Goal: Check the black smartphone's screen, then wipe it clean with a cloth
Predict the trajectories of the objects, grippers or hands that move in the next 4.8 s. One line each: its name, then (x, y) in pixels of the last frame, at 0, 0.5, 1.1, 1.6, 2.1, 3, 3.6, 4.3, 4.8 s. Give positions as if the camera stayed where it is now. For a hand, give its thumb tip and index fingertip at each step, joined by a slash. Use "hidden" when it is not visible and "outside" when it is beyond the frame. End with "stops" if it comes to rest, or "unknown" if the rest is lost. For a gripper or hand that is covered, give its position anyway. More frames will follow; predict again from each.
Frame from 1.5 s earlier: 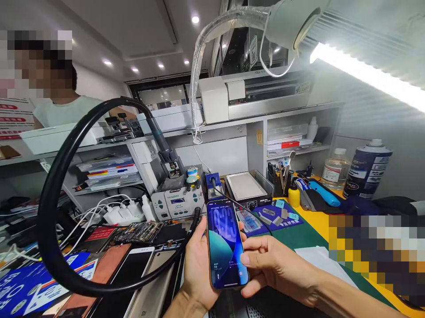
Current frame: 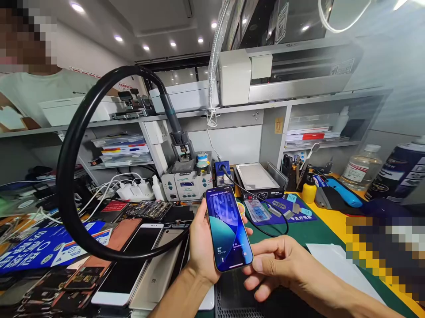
left hand: (210, 197)/(239, 207) (209, 198)/(237, 205) (208, 200)/(234, 205) (205, 201)/(231, 204) (203, 201)/(230, 204) stops
right hand: (252, 266)/(242, 269) (249, 259)/(238, 260) (245, 252)/(235, 250) (244, 248)/(235, 250) (243, 245)/(233, 249) (244, 241)/(236, 253) stops

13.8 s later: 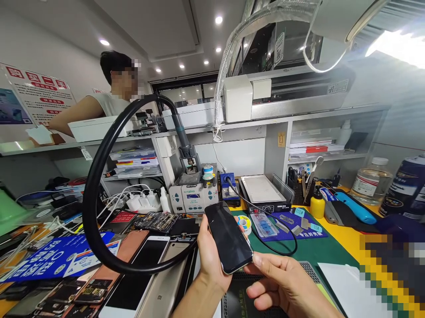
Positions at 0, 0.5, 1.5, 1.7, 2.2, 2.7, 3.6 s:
black smartphone: (228, 238) (228, 238) (227, 236) (228, 236) (229, 241) (233, 255) (243, 284)
clear glass screen protector: hidden hidden hidden hidden (231, 239) (238, 255) (325, 254)
left hand: (209, 212)/(231, 217) (209, 213)/(232, 216) (209, 211)/(231, 217) (207, 211)/(231, 217) (211, 211)/(235, 219) (213, 219)/(239, 229) (210, 253)/(237, 245)
right hand: (250, 253)/(243, 271) (249, 252)/(243, 271) (249, 252)/(241, 270) (252, 256)/(243, 258) (249, 256)/(254, 265) (261, 285)/(263, 288) (374, 306)/(373, 305)

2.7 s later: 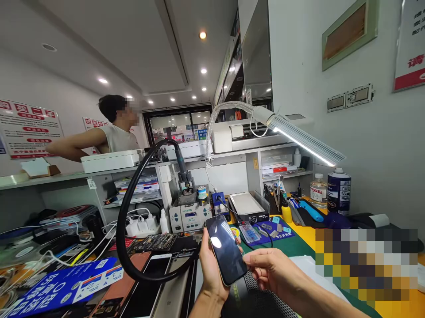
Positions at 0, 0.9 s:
black smartphone: (226, 249) (234, 271)
clear glass screen protector: (228, 246) (279, 236)
left hand: (210, 225)/(229, 230) (209, 252)/(228, 244)
right hand: (243, 261)/(246, 266) (300, 257)/(303, 260)

